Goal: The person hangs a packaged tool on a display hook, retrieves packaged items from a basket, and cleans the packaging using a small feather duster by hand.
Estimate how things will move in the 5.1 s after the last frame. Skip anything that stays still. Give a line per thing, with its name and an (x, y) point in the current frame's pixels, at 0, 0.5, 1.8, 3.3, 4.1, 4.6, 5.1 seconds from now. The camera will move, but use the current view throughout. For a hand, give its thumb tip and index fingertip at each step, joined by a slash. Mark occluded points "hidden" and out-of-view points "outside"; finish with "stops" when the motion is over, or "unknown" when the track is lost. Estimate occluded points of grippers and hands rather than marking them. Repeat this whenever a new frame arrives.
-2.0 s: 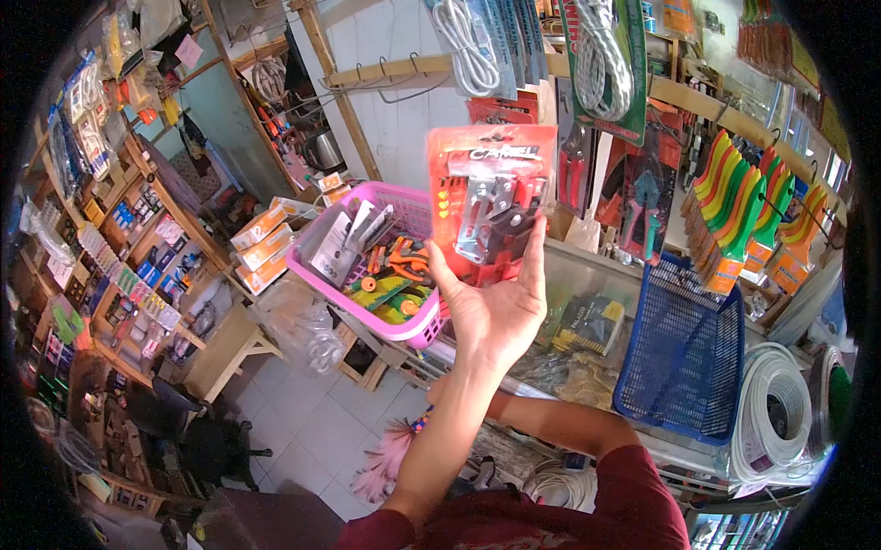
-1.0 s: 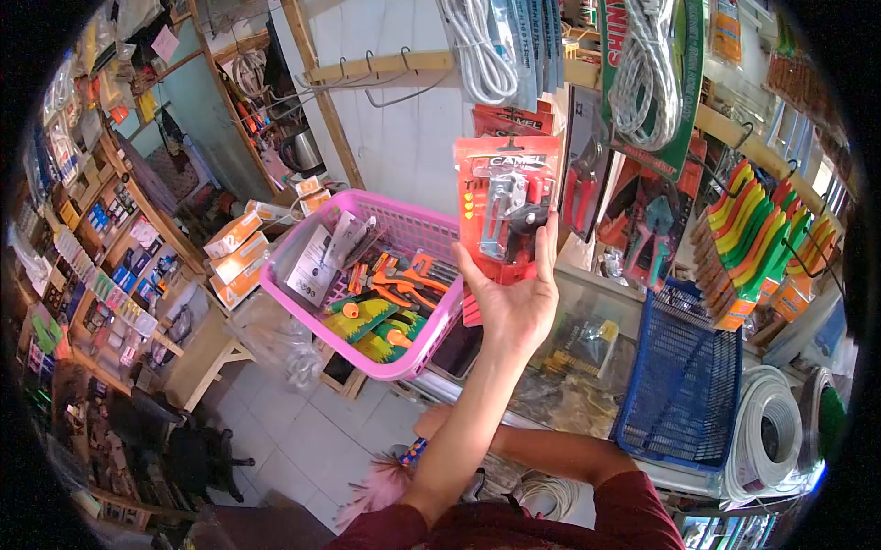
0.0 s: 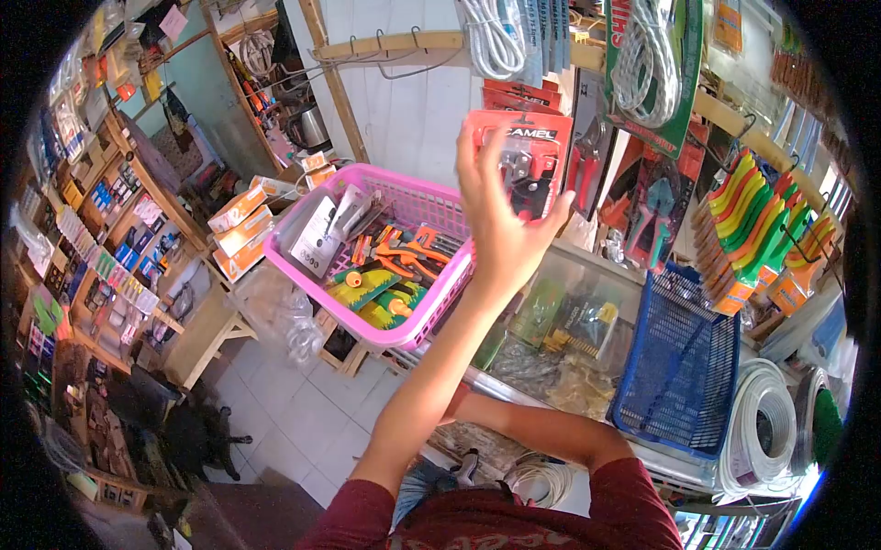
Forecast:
pink feather duster: (384, 457) (394, 463) (402, 455) (399, 461) (402, 469) (343, 406) (305, 393)
clear pack with white backing: hidden hidden hidden (385, 201) (402, 264) (255, 336) (261, 446)
blue carded tool pack: hidden hidden hidden (407, 192) (416, 272) (394, 276) (394, 276)
left hand: (563, 193)/(506, 126) (423, 191)/(401, 165) (460, 252)/(453, 240) (373, 163)/(384, 179) (397, 290)/(407, 252) (227, 336)/(269, 303) (235, 463)/(244, 426)
right hand: (422, 399)/(400, 392) (439, 418)/(433, 411) (442, 417)/(439, 411) (440, 421)/(438, 414) (441, 427)/(441, 418) (395, 410)/(417, 409) (397, 421)/(389, 408)

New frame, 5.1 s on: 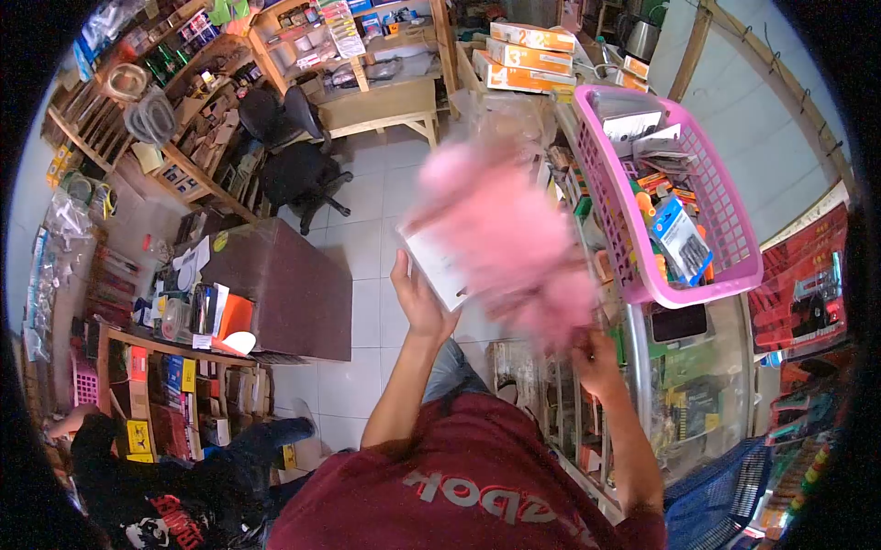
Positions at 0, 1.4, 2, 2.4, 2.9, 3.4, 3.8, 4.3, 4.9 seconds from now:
pink feather duster: (512, 245) (442, 314) (430, 323) (416, 339) (489, 320) (517, 298) (528, 288) (496, 262) (419, 151)
clear pack with white backing: (440, 261) (345, 288) (319, 287) (290, 287) (406, 246) (413, 240) (418, 237) (423, 233) (318, 131)
left hand: (394, 255)/(433, 224) (346, 322)/(359, 283) (300, 311)/(318, 256) (257, 316)/(272, 250) (341, 257)/(405, 191) (432, 265)/(484, 219) (447, 250)/(516, 216) (405, 239)/(445, 197) (288, 149)/(338, 114)
right hand: (568, 350)/(573, 332) (531, 397)/(535, 369) (542, 404)/(530, 382) (563, 421)/(546, 392) (569, 403)/(558, 388) (564, 410)/(561, 393) (539, 398)/(541, 389) (497, 373)/(501, 355) (420, 248)/(419, 240)

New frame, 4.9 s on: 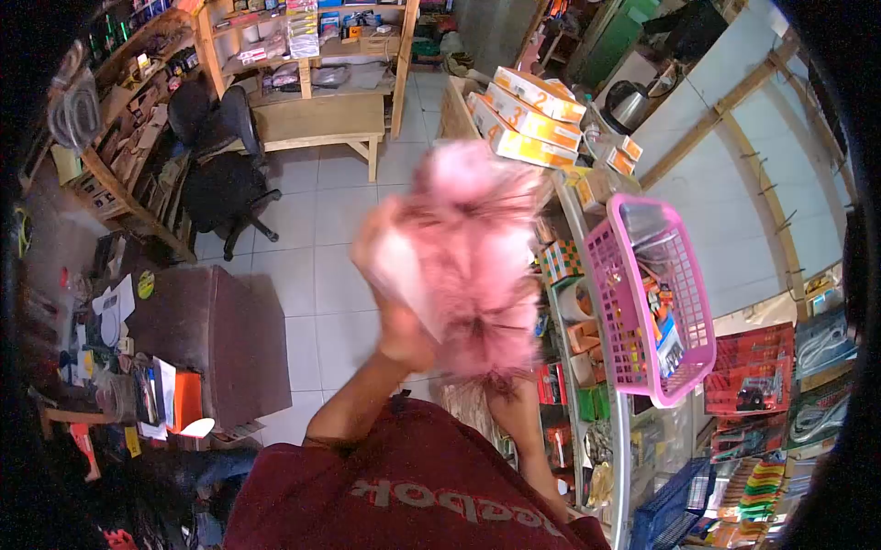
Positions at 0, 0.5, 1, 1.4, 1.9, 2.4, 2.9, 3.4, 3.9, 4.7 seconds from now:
pink feather duster: (471, 268) (438, 271) (535, 252) (469, 258) (497, 237) (502, 265) (510, 279) (491, 312) (617, 431) (534, 329)
clear pack with white backing: (405, 282) hidden hidden hidden hidden (484, 258) (500, 257) (523, 202) (492, 282) (480, 256)
left hand: (358, 312)/(427, 249) (411, 273)/(431, 199) (498, 327)/(495, 236) (481, 265)/(478, 251) (500, 272)/(484, 204) (457, 238)/(463, 196) (470, 238)/(500, 222) (506, 203)/(518, 162) (462, 240)/(504, 229) (435, 250)/(462, 200)
right hand: (484, 390)/(481, 381) (447, 361)/(446, 360) (488, 375)/(485, 358) (495, 364)/(494, 360) (506, 362)/(504, 354) (511, 378)/(508, 362) (510, 382)/(508, 380) (502, 404)/(504, 395) (527, 395)/(534, 388) (507, 398)/(517, 384)

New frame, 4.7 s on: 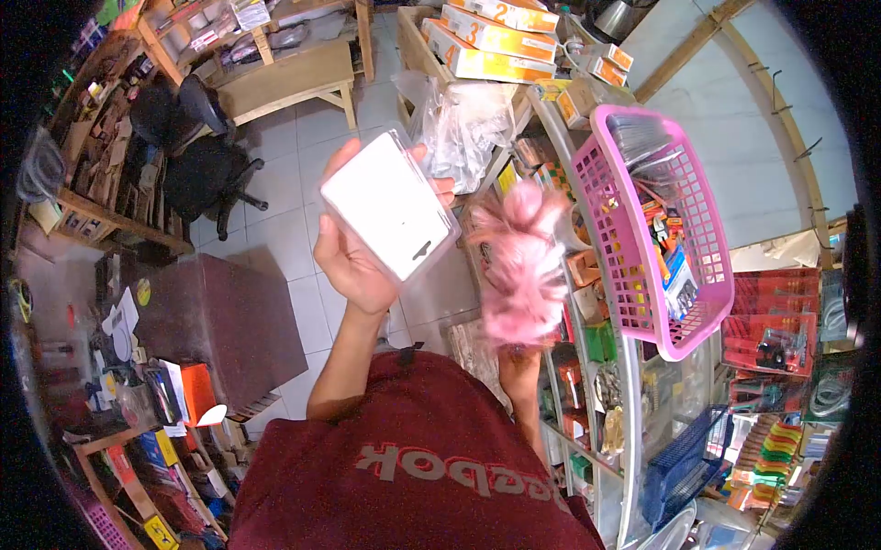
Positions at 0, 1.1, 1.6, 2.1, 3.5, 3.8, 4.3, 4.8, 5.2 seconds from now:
pink feather duster: (520, 268) (486, 272) (494, 269) (483, 340) (403, 279) (379, 289) (414, 237) (425, 237) (440, 250)
clear pack with white backing: (390, 206) (398, 213) (398, 218) (489, 270) (313, 190) (278, 192) (303, 171) (348, 176) (411, 183)
left hand: (321, 214)/(359, 141) (359, 223)/(391, 152) (359, 226)/(391, 159) (458, 253)/(488, 217) (292, 145)/(352, 136) (251, 151)/(321, 139) (289, 121)/(358, 120) (322, 125)/(393, 137) (406, 140)/(462, 164)
right hand: (495, 350)/(506, 333) (499, 353)/(503, 354) (509, 342)/(514, 331) (523, 364)/(526, 355) (466, 306)/(466, 291) (462, 303)/(464, 281) (470, 293)/(472, 266) (472, 308)/(467, 283) (479, 322)/(471, 298)

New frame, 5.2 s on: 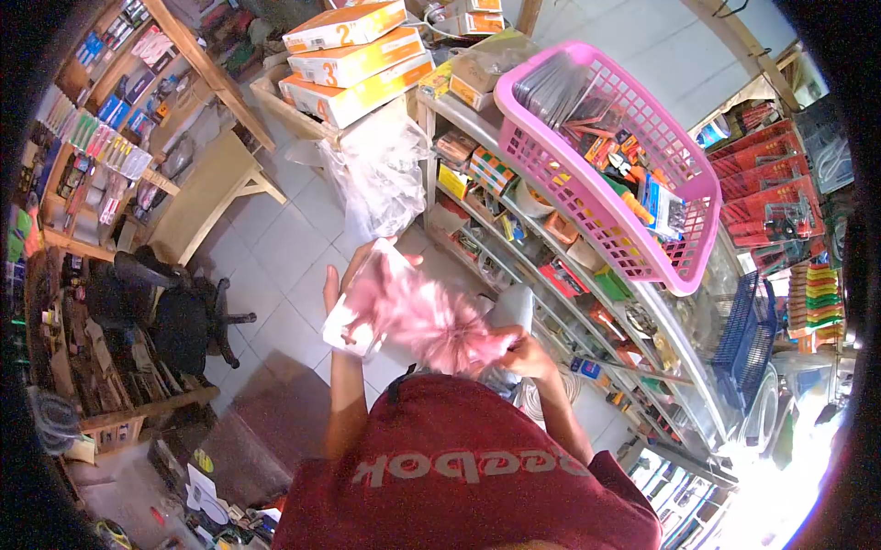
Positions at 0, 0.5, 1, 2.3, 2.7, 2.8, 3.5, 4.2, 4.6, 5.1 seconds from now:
pink feather duster: (427, 316) (454, 277) (437, 303) (420, 295) (456, 253) (420, 314) (445, 282) (431, 264) (425, 275) (407, 278)
clear pack with white backing: (363, 298) (364, 300) (395, 264) (373, 313) (375, 306) (381, 288) (363, 319) (368, 285) (356, 278) (348, 290)
left hand: (332, 262)/(398, 244) (328, 241)/(391, 221) (363, 232)/(412, 218) (368, 254)/(389, 232) (353, 268)/(393, 248) (367, 263)/(403, 243) (332, 271)/(374, 255) (374, 289)/(347, 240) (376, 299)/(341, 240) (368, 311)/(336, 255)
right hand: (497, 360)/(479, 343) (509, 339)/(505, 323) (493, 345)/(499, 325) (476, 336)/(475, 338) (483, 330)/(478, 318) (478, 359)/(471, 343) (473, 323)/(465, 321) (464, 318)/(458, 315) (463, 325)/(460, 310) (450, 326)/(443, 317)

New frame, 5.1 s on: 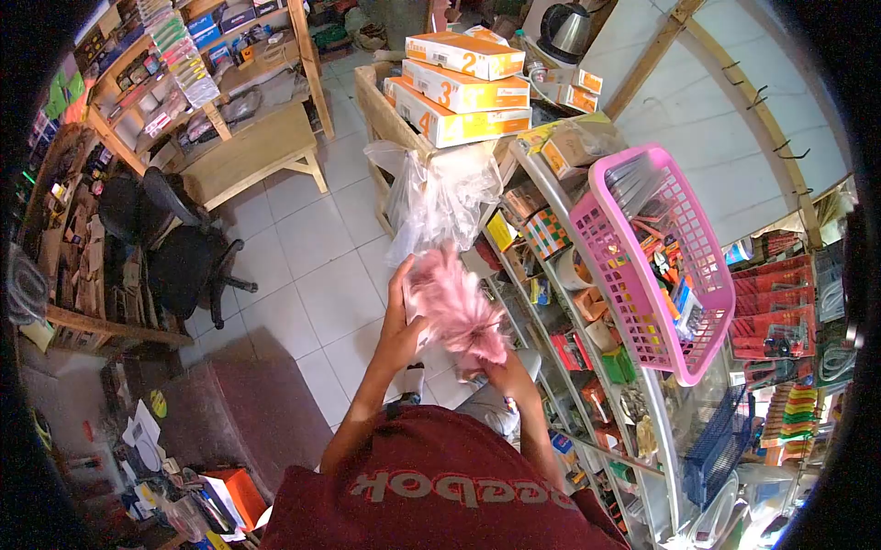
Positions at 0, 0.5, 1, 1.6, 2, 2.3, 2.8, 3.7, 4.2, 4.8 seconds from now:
pink feather duster: (454, 307) (472, 297) (448, 318) (399, 343) (372, 354) (388, 353) (390, 361) (406, 340) (435, 313) (448, 335)
clear pack with white backing: (412, 298) (413, 308) hidden hidden hidden hidden hidden hidden (368, 358) (402, 367)
left hand: (423, 323)/(411, 262) (416, 323)/(405, 264) (418, 321)/(407, 266) (368, 356)/(334, 312) (332, 375)/(299, 333) (355, 375)/(327, 329) (359, 379)/(323, 332) (371, 369)/(347, 321) (371, 366)/(348, 310) (407, 373)/(398, 323)
right hand: (480, 362)/(474, 352) (483, 354)/(478, 341) (467, 371)/(460, 353) (437, 385)/(428, 374) (422, 384)/(417, 374) (433, 391)/(426, 381) (427, 387)/(418, 380) (434, 376)/(427, 360) (449, 362)/(448, 337) (456, 380)/(456, 357)

